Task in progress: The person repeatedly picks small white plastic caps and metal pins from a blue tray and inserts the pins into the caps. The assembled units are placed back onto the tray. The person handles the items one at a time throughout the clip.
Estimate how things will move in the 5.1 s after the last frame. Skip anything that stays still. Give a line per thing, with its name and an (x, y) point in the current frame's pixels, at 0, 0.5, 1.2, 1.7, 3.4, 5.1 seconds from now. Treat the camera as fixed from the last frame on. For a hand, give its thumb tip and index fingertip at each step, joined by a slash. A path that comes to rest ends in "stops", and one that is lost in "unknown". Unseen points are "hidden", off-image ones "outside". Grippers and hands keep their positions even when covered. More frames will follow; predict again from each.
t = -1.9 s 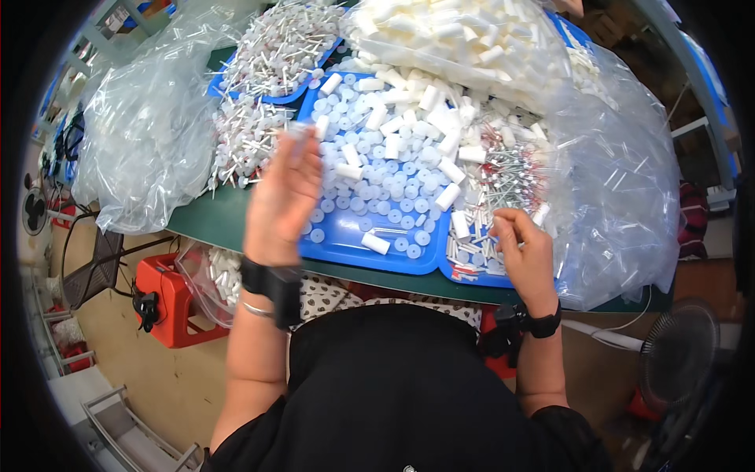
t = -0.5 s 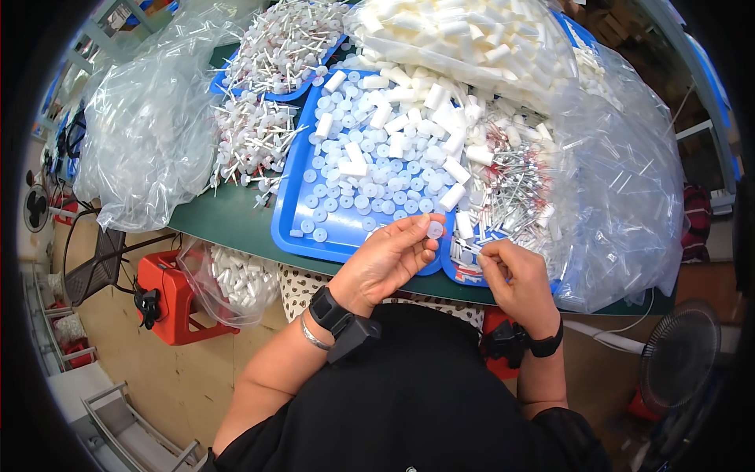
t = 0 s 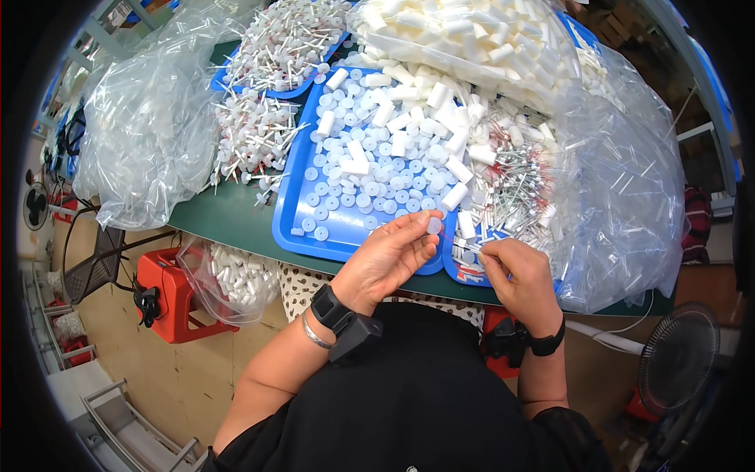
round white plastic cap: (434, 225) (436, 228) (441, 232) (455, 246) (432, 222) hidden
metal pin: (475, 249) (479, 248) (474, 248) (465, 252) (451, 234) hidden
left hand: (420, 215)/(437, 216) (431, 222)/(441, 220) (439, 231)/(447, 226) (446, 239)/(457, 237) (421, 215)/(434, 213) (402, 214)/(410, 202)
right hand: (487, 257)/(491, 255) (491, 258)/(496, 254) (484, 255)/(487, 253) (471, 262)/(476, 258) (478, 254)/(481, 249) (502, 211)/(507, 213)

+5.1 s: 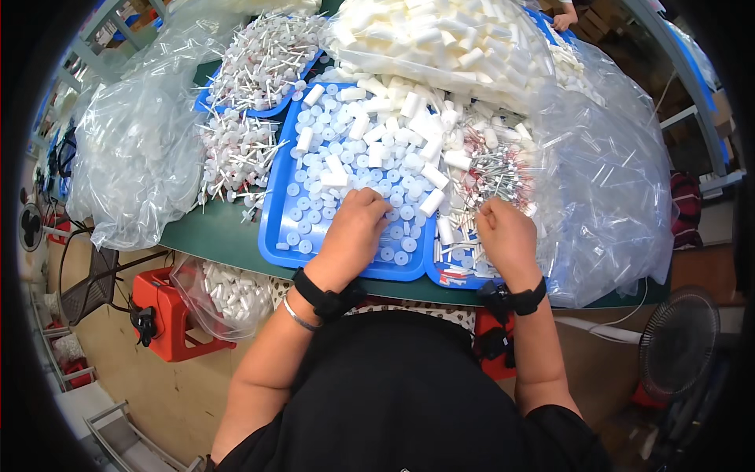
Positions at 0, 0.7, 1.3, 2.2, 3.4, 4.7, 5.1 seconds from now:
round white plastic cap: hidden (417, 246) (418, 238) (421, 241) (440, 248) (419, 229) (413, 229)
metal pin: hidden (449, 251) (447, 247) (451, 257) (448, 251) (440, 241) (435, 240)
left hand: (383, 223)/(390, 211) (407, 228)/(422, 237) (408, 230)/(422, 227) (415, 238)/(426, 235) (427, 242)/(444, 244) (406, 222)/(422, 220) (400, 224)/(416, 221)
right hand: (482, 213)/(488, 215) (459, 258)/(466, 254) (460, 260)/(462, 252) (458, 263)/(462, 264) (445, 258)/(449, 253) (470, 257)/(472, 252) (464, 257)/(468, 252)

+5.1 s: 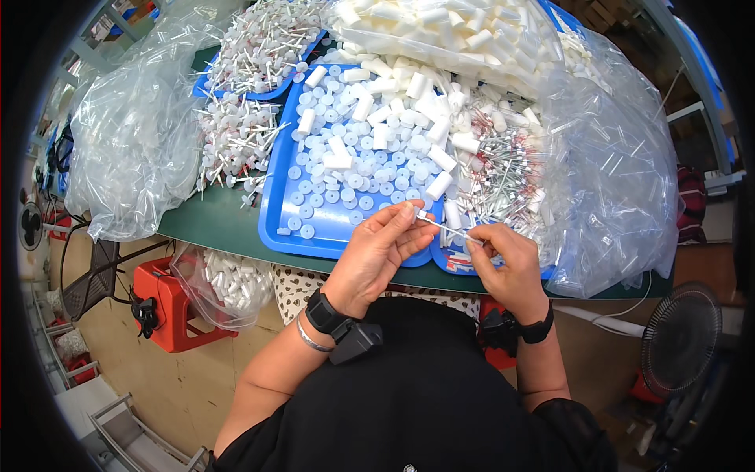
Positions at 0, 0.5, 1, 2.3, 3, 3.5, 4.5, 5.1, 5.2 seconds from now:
round white plastic cap: (420, 214) (437, 231) (328, 146) hidden hidden hidden hidden hidden hidden
metal pin: (442, 225) (445, 235) (340, 154) hidden hidden hidden hidden hidden hidden
round white plastic cap: hidden hidden hidden (430, 224) (425, 220) (434, 228) (414, 210) stops
metal pin: hidden hidden hidden (454, 235) (458, 236) (449, 238) (430, 227) stops
left hand: (407, 208)/(423, 206) (428, 227)/(443, 221) (312, 146)/(319, 136) (416, 215)/(423, 218) (415, 213)/(426, 212) (424, 221)/(435, 218) (399, 202)/(414, 204) stops
right hand: (472, 244)/(476, 238) (456, 236)/(443, 241) (493, 206)/(499, 200) (462, 242)/(469, 239) (469, 244)/(475, 240) (461, 246)/(467, 240) (472, 231)/(472, 228) (460, 241)/(462, 239) (459, 235)/(462, 231)

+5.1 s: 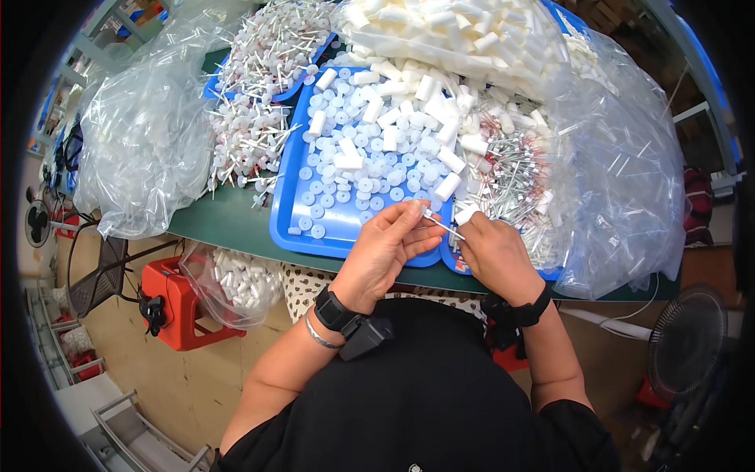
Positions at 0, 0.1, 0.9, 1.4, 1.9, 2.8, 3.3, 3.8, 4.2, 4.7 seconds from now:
round white plastic cap: (426, 212) (424, 211) (443, 225) (302, 139) hidden hidden hidden hidden hidden hidden
metal pin: (445, 227) (444, 225) (453, 231) (314, 146) hidden hidden hidden hidden hidden hidden
round white plastic cap: hidden hidden hidden hidden hidden (428, 219) (433, 221) (451, 231) (416, 208) (418, 209)
metal pin: hidden hidden hidden hidden hidden (462, 234) (463, 233) (459, 235) (436, 224) (440, 222)
left hand: (414, 205)/(429, 205) (411, 204)/(425, 204) (431, 221)/(440, 215) (290, 149)/(309, 136) (411, 214)/(414, 198) (412, 209)/(430, 221) (421, 212)/(434, 223) (439, 229)/(452, 233) (405, 203)/(414, 208) (407, 206)/(420, 206)
right hand: (468, 242)/(471, 240) (467, 235)/(471, 232) (462, 237)/(459, 232) (491, 209)/(491, 200) (504, 209)/(506, 207) (470, 243)/(477, 239) (471, 243)/(477, 239) (464, 244)/(465, 240) (473, 211)/(475, 205) (471, 209)/(473, 206)

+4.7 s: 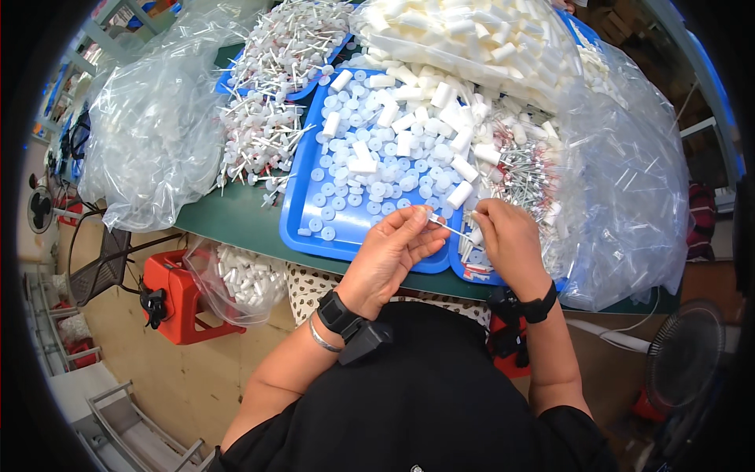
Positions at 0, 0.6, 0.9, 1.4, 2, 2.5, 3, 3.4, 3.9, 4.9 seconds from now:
round white plastic cap: (429, 215) (433, 213) (451, 233) hidden hidden hidden hidden hidden hidden hidden
round white plastic cap: hidden hidden hidden hidden hidden hidden (440, 227) (443, 227) (444, 228) (455, 237)
metal pin: hidden hidden hidden hidden hidden (495, 224) (472, 242) (474, 245) (476, 242) (466, 253)
left hand: (419, 212)/(431, 213) (420, 209)/(431, 205) (443, 233)/(449, 226) (271, 130)/(286, 123) (424, 216)/(432, 201) (427, 211)/(433, 196) (429, 215)/(452, 221) (437, 223)/(452, 222) (438, 224)/(453, 225) (440, 232)/(455, 231)
right hand: (481, 217)/(483, 215) (479, 241)/(478, 231) (471, 239)/(459, 245) (521, 229)/(523, 217) (510, 217)/(510, 208) (501, 234)/(504, 224) (484, 252)/(486, 248) (485, 254)/(488, 247) (487, 254)/(490, 246) (480, 245)/(476, 247)

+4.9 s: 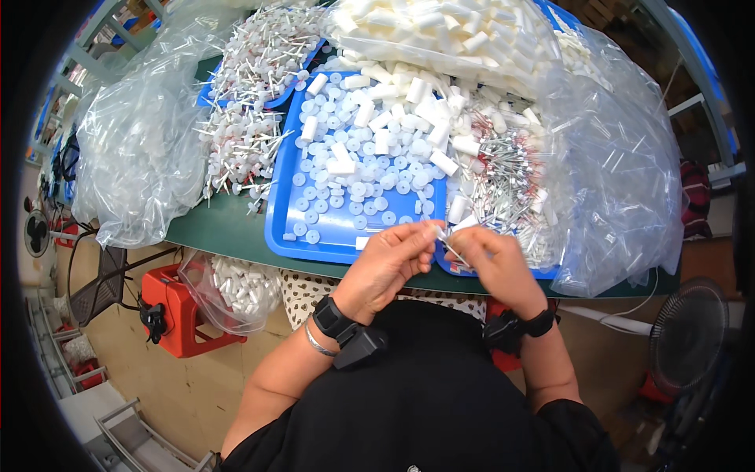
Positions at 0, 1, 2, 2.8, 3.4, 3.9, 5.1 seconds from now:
round white plastic cap: (439, 232) (420, 210) (334, 155) hidden hidden hidden hidden
metal pin: (452, 248) (440, 222) (350, 163) hidden hidden hidden hidden
round white plastic cap: hidden hidden hidden hidden hidden (429, 219) (444, 228)
left hand: (423, 228)/(439, 226) (406, 208)/(422, 204) (321, 163)/(336, 155) (397, 212)/(405, 203) (393, 203)/(396, 198) (413, 214)/(427, 210) (429, 225)/(442, 222)
right hand: (465, 238)/(462, 241) (470, 242)/(474, 238) (480, 221)/(470, 214) (499, 209)/(498, 206) (509, 220)/(512, 212) (468, 240)/(472, 236) (457, 246)/(460, 240)

